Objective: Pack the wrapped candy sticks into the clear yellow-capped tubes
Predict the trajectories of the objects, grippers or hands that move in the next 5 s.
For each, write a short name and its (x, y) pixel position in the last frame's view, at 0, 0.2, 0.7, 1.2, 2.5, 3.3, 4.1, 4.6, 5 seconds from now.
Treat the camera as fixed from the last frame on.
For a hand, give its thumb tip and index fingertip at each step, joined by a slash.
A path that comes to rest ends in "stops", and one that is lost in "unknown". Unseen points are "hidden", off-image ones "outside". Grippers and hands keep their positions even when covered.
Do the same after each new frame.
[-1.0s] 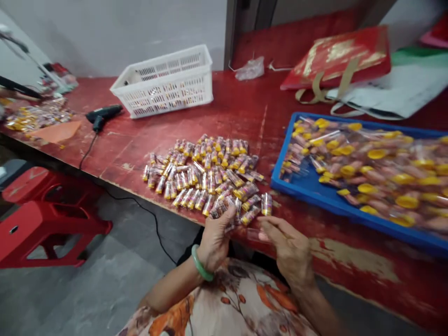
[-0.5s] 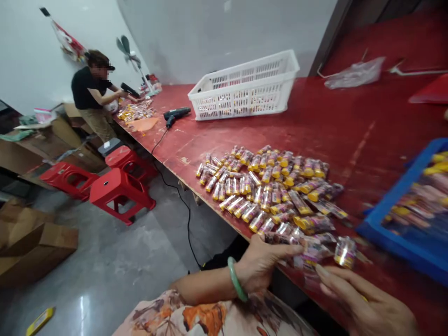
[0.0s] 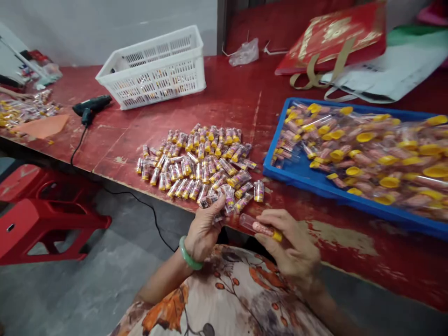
bunch of printed plastic label sleeves: (214, 203) (217, 203) (216, 205) (218, 208) (228, 218) (193, 165) (189, 155) (241, 190) (258, 196)
clear yellow-capped candy tube: (260, 228) (251, 225) (244, 224) (237, 212) (245, 212) hidden hidden hidden hidden
left hand: (226, 197)/(225, 198) (231, 198)/(229, 199) (230, 203)/(228, 200) (234, 208)/(232, 201) (248, 219)/(250, 218) (211, 168)/(202, 172) (206, 153)/(203, 159) (256, 185)/(253, 183) (278, 196)/(267, 188)
right hand: (261, 233)/(259, 222) (254, 231)/(254, 223) (241, 228)/(239, 224) (246, 224)/(244, 211) (255, 225)/(247, 218) (267, 220)/(265, 216) (310, 155)/(303, 156) (293, 150)/(297, 146) (330, 201)/(325, 192)

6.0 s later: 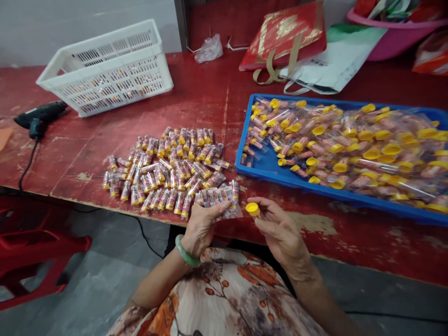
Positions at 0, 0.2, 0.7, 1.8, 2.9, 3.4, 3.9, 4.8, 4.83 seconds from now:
bunch of printed plastic label sleeves: (217, 200) (223, 204) (221, 202) (214, 206) (223, 214) (218, 214) (147, 175) (163, 172) (162, 172)
clear yellow-capped candy tube: (255, 214) (267, 226) (271, 231) (236, 220) (239, 213) (231, 208) hidden hidden hidden
blue plastic tray of tubes: (346, 153) (346, 153) (346, 153) (346, 153) (346, 153) (346, 153) (322, 154) (337, 171) (335, 168)
left hand: (230, 200)/(224, 191) (232, 201)/(226, 190) (234, 198)/(230, 192) (230, 203)/(227, 198) (244, 219)/(241, 217) (236, 213)/(233, 212) (167, 177)/(162, 179) (175, 174)/(165, 180) (173, 172)/(165, 179)
right hand: (257, 218)/(252, 201) (267, 223)/(262, 203) (273, 235)/(276, 225) (244, 235)/(241, 220) (248, 227)/(243, 215) (246, 227)/(242, 215) (289, 183)/(298, 187) (312, 224)/(316, 217) (315, 221)/(316, 213)

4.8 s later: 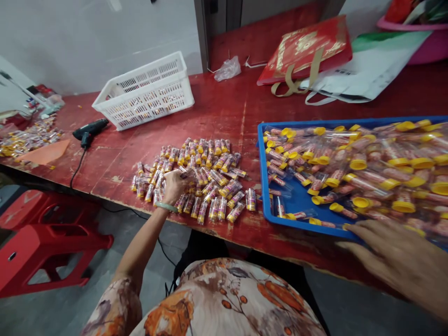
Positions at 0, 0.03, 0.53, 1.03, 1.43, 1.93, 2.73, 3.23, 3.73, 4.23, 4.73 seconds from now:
bunch of printed plastic label sleeves: (183, 176) (182, 176) (204, 218) (216, 211) (227, 214) (220, 215) (225, 217) (233, 222) (229, 223) (226, 220) (228, 226)
clear yellow-capped candy tube: hidden hidden hidden hidden (254, 235) (255, 228) (270, 244) (276, 241) (269, 242) (247, 230) (245, 223)
left hand: (194, 179)/(185, 184) (192, 177)/(185, 182) (208, 207)/(212, 210) (224, 210)/(222, 205) (238, 214)/(236, 207) (228, 212)/(222, 201) (235, 210)/(233, 205) (242, 213)/(239, 211) (240, 214)/(238, 210) (239, 216)/(236, 210) (247, 232)/(246, 225)
right hand: (342, 239)/(346, 232) (344, 236)/(345, 228) (281, 203)/(274, 202) unknown

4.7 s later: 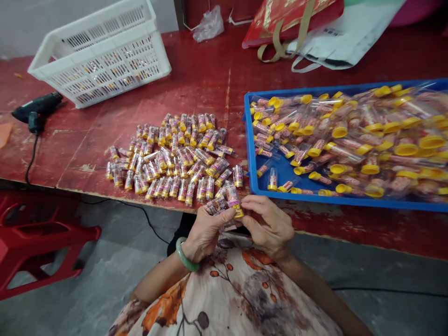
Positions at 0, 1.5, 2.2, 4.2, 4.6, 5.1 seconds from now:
bunch of printed plastic label sleeves: (216, 206) (200, 206) (206, 207) (186, 171) (215, 191) (220, 200)
clear yellow-capped candy tube: (234, 202) (213, 195) (224, 203) hidden hidden hidden
clear yellow-capped candy tube: (273, 179) (273, 179) (273, 179) hidden (283, 192) (249, 212)
left hand: (236, 210)/(234, 203) (216, 204)/(216, 201) (222, 212)/(222, 204) (192, 156)/(192, 161) (228, 187)/(227, 184) (234, 204)/(234, 201)
right hand: (244, 212)/(240, 206) (228, 214)/(225, 203) (228, 218)/(226, 187) (268, 170)/(261, 171) (281, 190)/(280, 171) (234, 198)/(236, 202)

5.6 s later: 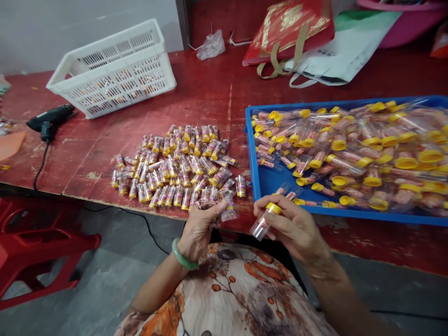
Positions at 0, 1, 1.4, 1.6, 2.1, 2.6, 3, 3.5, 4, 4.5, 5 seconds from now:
bunch of printed plastic label sleeves: (218, 204) (219, 209) (218, 212) (216, 211) (212, 212) (218, 217) (218, 215) (216, 215) (218, 220) (217, 220) (158, 198)
clear yellow-capped candy tube: (265, 221) (265, 236) (253, 229) (249, 227) (231, 217) (235, 209) (236, 208) (234, 209) (235, 216) (234, 217) hidden
left hand: (228, 202)/(225, 202) (227, 200)/(227, 208) (229, 201)/(226, 208) (227, 202)/(228, 208) (226, 205)/(228, 209) (237, 216)/(236, 220) (235, 213)/(235, 218) (233, 214)/(235, 219) (235, 218)/(235, 222) (236, 220)/(237, 227) (177, 190)/(179, 197)
right hand: (262, 214)/(256, 207) (257, 237)/(270, 231) (251, 233)/(257, 234) (247, 231)/(254, 228) (241, 237)/(232, 222) (244, 223)/(240, 218) (244, 225)/(241, 218) (244, 226)/(241, 212) (242, 228)/(236, 200) (242, 231)/(236, 203) (240, 227)/(238, 202)

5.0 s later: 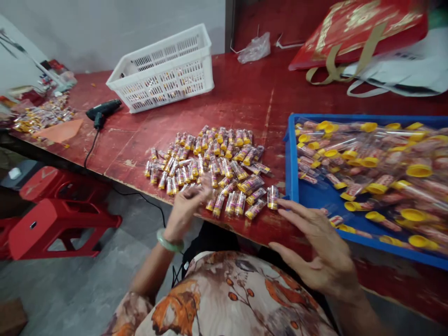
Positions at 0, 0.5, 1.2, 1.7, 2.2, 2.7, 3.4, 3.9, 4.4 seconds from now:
bunch of printed plastic label sleeves: (191, 191) (206, 192) (229, 192) (254, 211) (257, 213) (252, 214) (249, 207) (247, 208) (258, 213)
clear yellow-capped candy tube: hidden hidden hidden hidden (303, 207) (300, 203) (287, 251) (284, 242) (281, 251)
left hand: (210, 187)/(210, 194) (195, 148)/(190, 153) (235, 187)/(234, 177) (270, 210)/(267, 206) (278, 219)/(271, 203) (272, 221)/(268, 212) (265, 206)/(260, 203) (264, 204)/(261, 200) (281, 218)/(274, 212)
right hand: (275, 238)/(280, 211) (296, 237)/(296, 224) (309, 177)/(305, 172) (320, 183)/(321, 179) (314, 200)/(312, 195) (313, 196)/(315, 190) (297, 242)/(289, 229) (293, 251)/(296, 241) (273, 231)/(268, 229)

